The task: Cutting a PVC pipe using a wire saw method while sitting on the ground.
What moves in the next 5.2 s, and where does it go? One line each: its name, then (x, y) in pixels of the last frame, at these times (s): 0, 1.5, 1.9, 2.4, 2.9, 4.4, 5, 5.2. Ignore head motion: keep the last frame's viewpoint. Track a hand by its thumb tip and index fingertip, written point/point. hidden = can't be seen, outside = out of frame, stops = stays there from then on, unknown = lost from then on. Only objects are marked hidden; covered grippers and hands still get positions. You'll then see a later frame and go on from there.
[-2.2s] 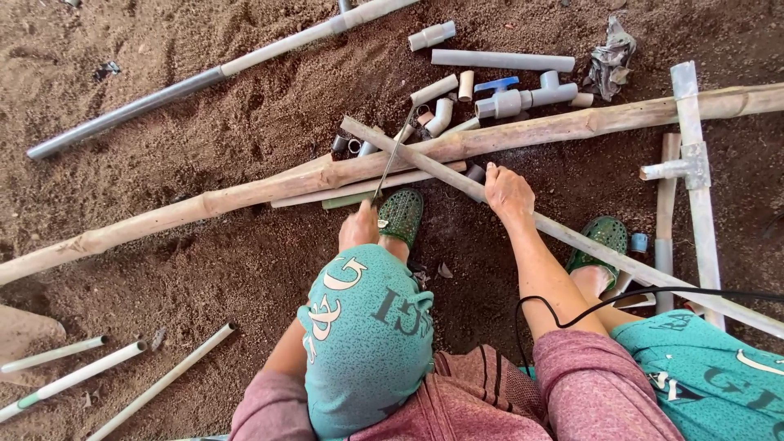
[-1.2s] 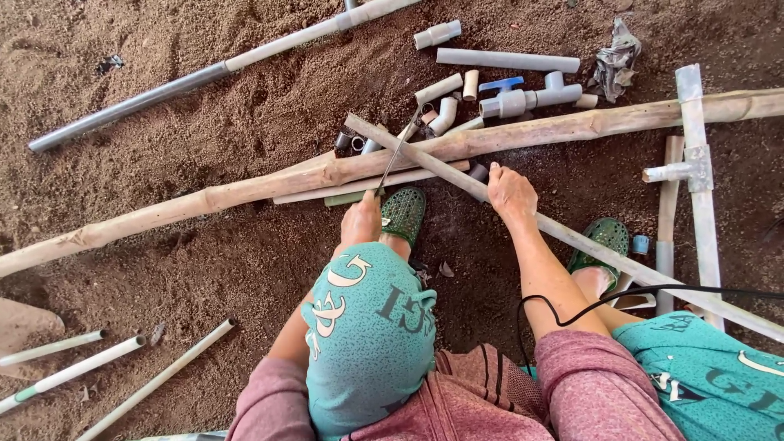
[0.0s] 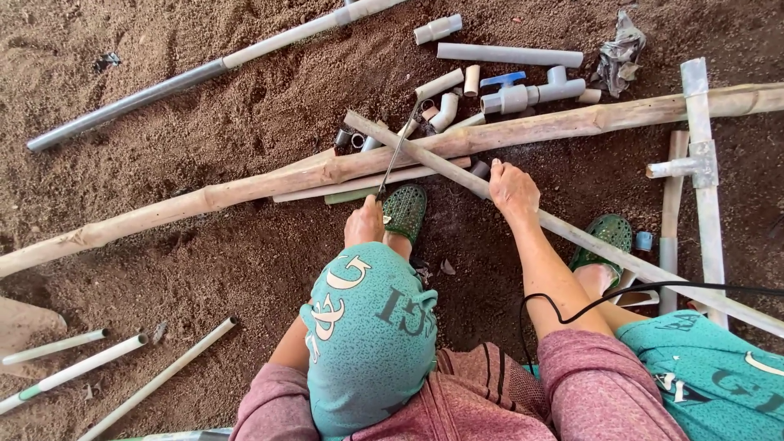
small metal hacksaw: (396, 152) (404, 135) (395, 156) (414, 140) (407, 134) (405, 143) (408, 137) (404, 143)
long plain grey PVC pipe: (566, 230) (567, 232) (568, 235) (591, 251) (590, 250) (570, 239) (571, 238) (577, 239)
left hand: (380, 204)/(375, 211) (383, 189)/(379, 194) (379, 212)/(374, 219) (393, 187)/(387, 194) (383, 184)/(380, 189) (383, 195)/(378, 203) (387, 192)/(382, 198) (391, 198)/(385, 205)
right hand: (495, 163)/(498, 182) (495, 163)/(497, 182) (497, 162)/(500, 182) (487, 194)/(507, 168) (491, 207)/(505, 194) (483, 202)/(497, 193) stops

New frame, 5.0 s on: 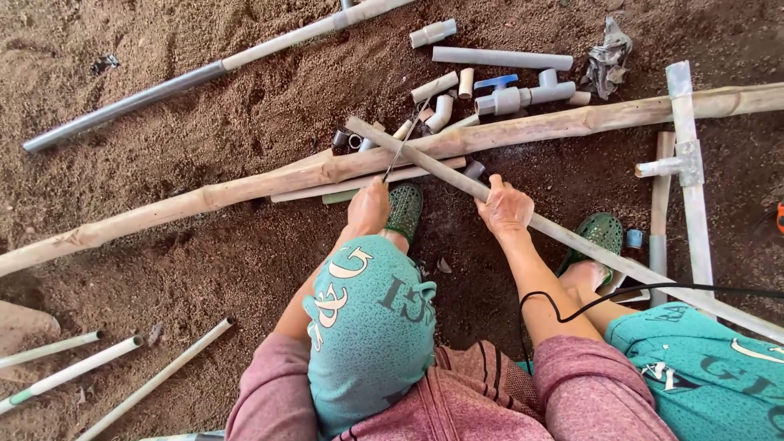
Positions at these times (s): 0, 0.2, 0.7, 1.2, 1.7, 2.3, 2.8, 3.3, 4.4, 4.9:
small metal hacksaw: (407, 137) (403, 143) (406, 140) (411, 131) (391, 150) (391, 153) (397, 152) (394, 157) (407, 138) (404, 139)
left hand: (386, 191)/(381, 197) (390, 197)/(384, 204) (388, 197)/(383, 192) (388, 185)/(382, 187) (370, 212)/(370, 213) (370, 217)/(373, 210) (384, 211)/(381, 192) (379, 220)/(371, 223) (387, 199)/(385, 196) (381, 197)/(378, 194)

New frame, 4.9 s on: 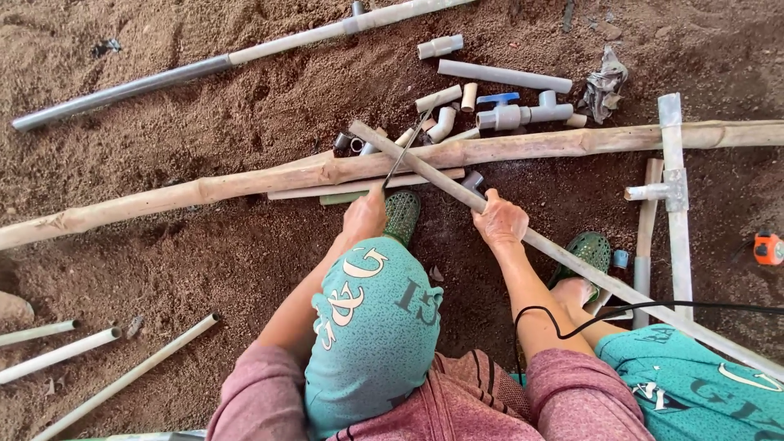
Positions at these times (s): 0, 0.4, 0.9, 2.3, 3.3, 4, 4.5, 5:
small metal hacksaw: (405, 148) (397, 164) (399, 160) (400, 161) (406, 148) (414, 132) (411, 142) (413, 138)
left hand: (380, 204)/(377, 201) (376, 219)/(372, 219) (377, 209)/(374, 212) (388, 218)/(381, 222) (382, 208)/(380, 214) (386, 191)/(382, 196) stops

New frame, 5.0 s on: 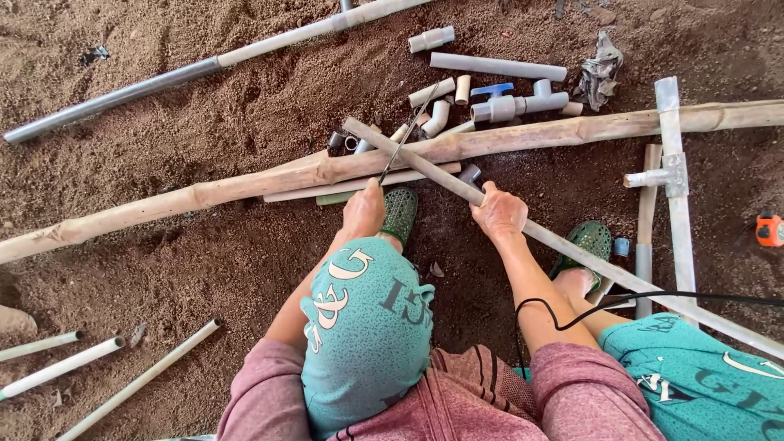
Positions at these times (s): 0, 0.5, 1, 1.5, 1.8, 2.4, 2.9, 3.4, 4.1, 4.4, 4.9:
small metal hacksaw: (407, 135) (404, 137) (403, 142) (402, 143) (396, 154) (395, 155) (393, 158) (398, 147) (398, 154) (402, 145) (408, 134)
left hand: (380, 194)/(376, 198) (376, 196)/(373, 201) (376, 200)/(371, 206) (378, 195)/(372, 202) (381, 208)/(378, 214) (382, 212)/(376, 218) (380, 211)/(376, 219) (379, 198)/(374, 209) (385, 198)/(379, 211) (386, 199)/(379, 207) (384, 195)/(379, 202)

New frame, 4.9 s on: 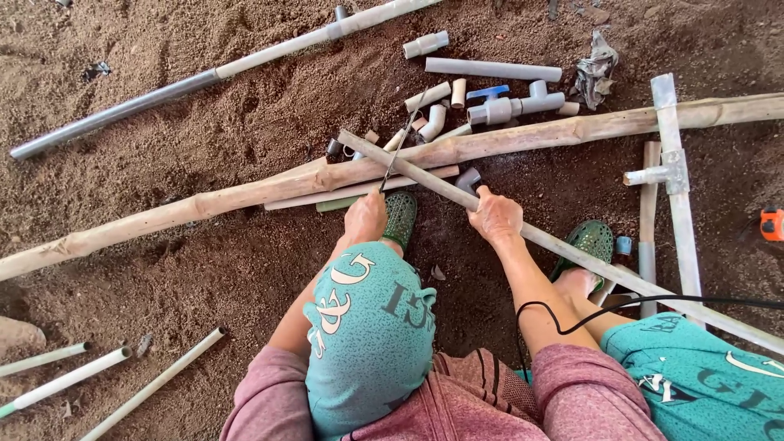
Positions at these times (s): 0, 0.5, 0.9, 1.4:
small metal hacksaw: (403, 140) (401, 141) (392, 160) (389, 164)
left hand: (381, 200)/(376, 207) (382, 200)/(375, 207) (382, 227)/(372, 221) (382, 228)/(372, 231)

